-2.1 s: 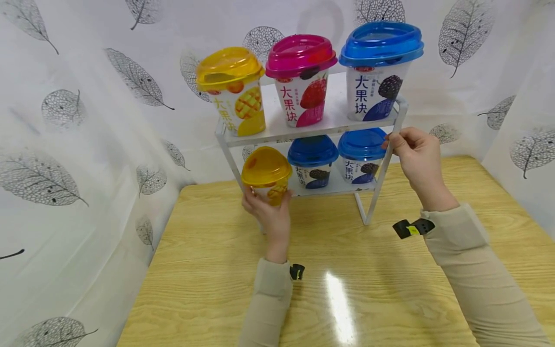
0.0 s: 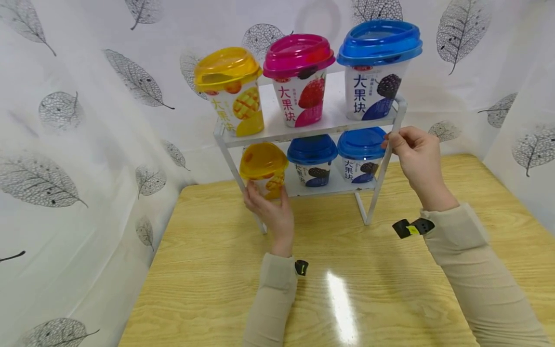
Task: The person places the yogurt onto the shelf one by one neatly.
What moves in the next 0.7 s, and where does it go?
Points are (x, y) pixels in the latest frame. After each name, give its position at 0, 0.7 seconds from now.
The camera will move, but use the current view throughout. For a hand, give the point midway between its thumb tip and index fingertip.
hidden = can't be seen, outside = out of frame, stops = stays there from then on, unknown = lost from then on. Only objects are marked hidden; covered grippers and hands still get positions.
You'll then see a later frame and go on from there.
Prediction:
left hand: (266, 183) (277, 187)

